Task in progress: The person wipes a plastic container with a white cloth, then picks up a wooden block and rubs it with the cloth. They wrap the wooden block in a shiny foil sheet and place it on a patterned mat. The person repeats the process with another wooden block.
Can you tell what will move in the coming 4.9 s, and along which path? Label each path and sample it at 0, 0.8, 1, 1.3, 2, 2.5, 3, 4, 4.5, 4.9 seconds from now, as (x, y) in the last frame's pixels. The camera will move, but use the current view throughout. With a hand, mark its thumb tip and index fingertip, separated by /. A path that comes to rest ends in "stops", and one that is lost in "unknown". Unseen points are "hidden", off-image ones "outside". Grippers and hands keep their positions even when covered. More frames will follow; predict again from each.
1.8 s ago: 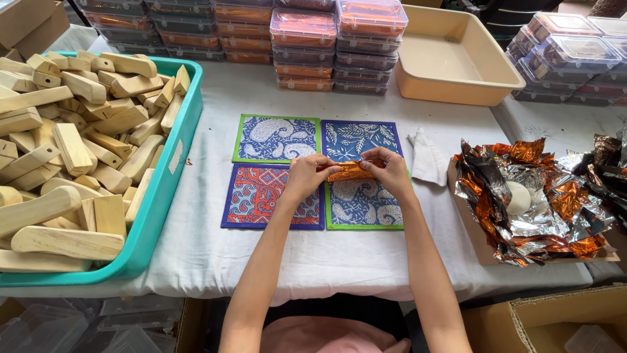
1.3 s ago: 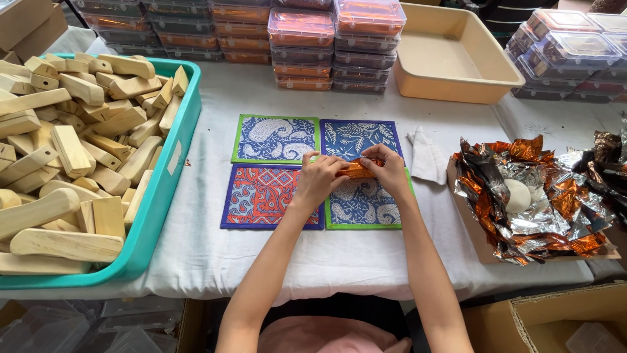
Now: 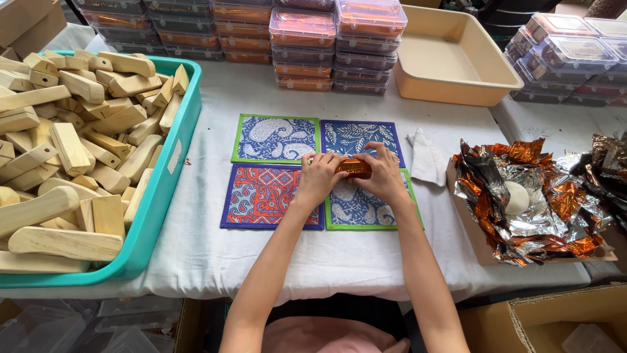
orange foil-wrapped bundle: (348, 168) (343, 168) (343, 168) (344, 167) (296, 135) (265, 125) (267, 124) (258, 128) (258, 129) (256, 122)
left hand: (347, 174)/(345, 158) (340, 183)/(330, 157) (340, 184)/(331, 157) (339, 183)/(333, 156) (294, 147)/(283, 123) (267, 131)/(248, 118) (269, 131)/(246, 116) (263, 134)/(244, 116) (259, 133)/(237, 115) (249, 119)/(224, 117)
right hand: (351, 185)/(355, 157) (354, 182)/(355, 156) (355, 182)/(358, 156) (356, 183)/(361, 158) (314, 142)/(314, 121) (282, 126)/(275, 106) (283, 125)/(274, 100) (277, 129)/(262, 105) (274, 127)/(267, 112) (276, 124)/(271, 105)

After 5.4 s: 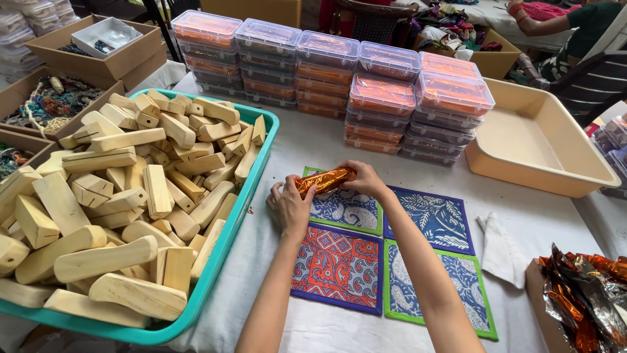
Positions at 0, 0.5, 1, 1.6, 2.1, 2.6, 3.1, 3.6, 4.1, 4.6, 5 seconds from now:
orange foil-wrapped bundle: (323, 181) (326, 181) (340, 183) (328, 186) stops
white cloth: (503, 251) (503, 251) (495, 232) (433, 226) (413, 247) (417, 244) (414, 245) (400, 241) (395, 242) stops
left hand: (316, 186)/(296, 180) (326, 194)/(298, 175) (353, 195)/(336, 176) (413, 235)/(405, 220) (415, 252)/(413, 241) (407, 241)/(385, 217) (410, 245)/(400, 233) (393, 230)/(388, 212) (251, 155)/(253, 150) (194, 179)/(179, 150) (208, 176)/(202, 165)
right hand: (341, 187)/(336, 169) (348, 191)/(354, 161) (469, 241)/(487, 229) (449, 227)/(456, 209) (417, 236)/(410, 229) (436, 233)/(431, 225) (437, 233)/(435, 222) (375, 262)/(391, 228) (371, 267)/(382, 233) stops

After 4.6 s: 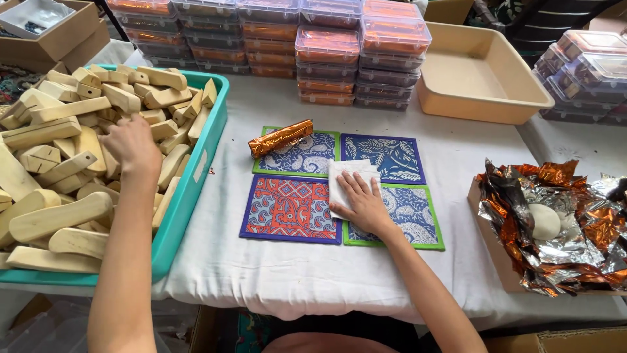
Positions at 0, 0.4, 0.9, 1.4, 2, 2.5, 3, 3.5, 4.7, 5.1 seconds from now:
white cloth: (352, 182) (351, 181) (353, 179) (353, 178) (370, 172) (379, 166) (382, 173) (377, 184) (405, 169) (374, 194)
light wooden block: hidden hidden hidden (233, 77) (342, 166) (380, 186) (388, 184) (375, 175) (408, 194) (378, 161)
light wooden block: hidden hidden hidden (262, 91) (356, 189) (377, 196) (335, 194) stops
left hand: (150, 148)/(128, 121) (165, 145)/(157, 135) (177, 135)/(174, 113) (261, 91)/(258, 78) (352, 159)/(335, 156) (390, 192)/(384, 176) (391, 201)/(378, 162) (389, 207)/(372, 157) (402, 217)/(401, 198) (383, 188)/(360, 152)
right hand: (330, 208)/(339, 177) (330, 208)/(339, 177) (330, 207)/(340, 176) (336, 198)/(335, 183) (385, 166)/(379, 167) (398, 162)/(397, 155) (405, 160)/(389, 159) (391, 165)/(376, 161) (437, 163)/(408, 162) (388, 165)/(374, 165)

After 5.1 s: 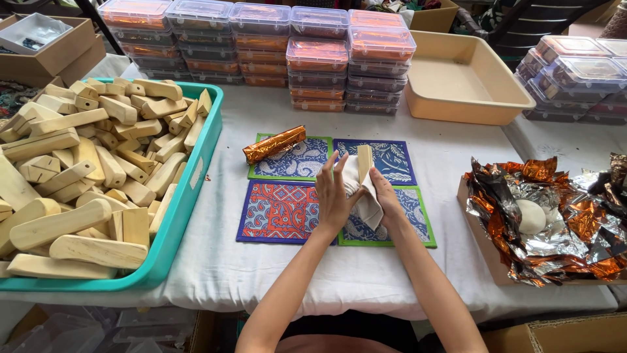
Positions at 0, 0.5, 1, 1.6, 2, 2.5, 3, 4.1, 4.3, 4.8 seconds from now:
white cloth: (362, 196) (376, 182) (383, 170) (366, 189) (390, 180) (363, 186) (385, 172) (355, 171) (365, 166) (344, 185)
light wooden block: (364, 165) (362, 182) (386, 191) (349, 176) (383, 192) (372, 164) (372, 178) (352, 181) stops
light wooden block: (320, 194) (320, 194) (320, 194) (320, 194) (320, 194) (320, 194) (320, 194) (332, 211) (328, 203) (335, 182)
left hand: (369, 190)/(346, 156) (356, 177)/(353, 163) (381, 213)/(378, 178) (367, 197)/(335, 153) (371, 197)/(375, 188) (371, 199)/(344, 157) (361, 187)/(359, 167) (337, 192)/(325, 177) (331, 190)/(327, 174) (322, 169)/(315, 168)
right hand: (375, 168)/(361, 169) (381, 167)/(373, 174) (411, 165)/(388, 167) (369, 170)/(359, 174) (409, 161)/(394, 165) (373, 169)/(367, 161) (394, 165)/(386, 172) (361, 186)/(355, 171) (372, 170)/(369, 163) (355, 180)/(344, 179)

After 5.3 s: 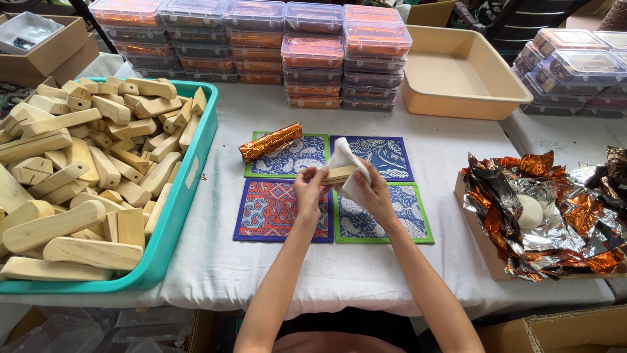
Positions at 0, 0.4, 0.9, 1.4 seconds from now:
white cloth: (349, 171) (381, 161) (363, 193) (379, 165)
light wooden block: (338, 176) (380, 188) (353, 161) (364, 176)
left hand: (325, 168)/(316, 167) (376, 198)/(372, 183) (366, 184)/(346, 156) (362, 184)/(353, 164)
right hand: (359, 173)/(353, 163) (399, 156)/(389, 155) (368, 166)/(358, 160) (395, 155)/(383, 158)

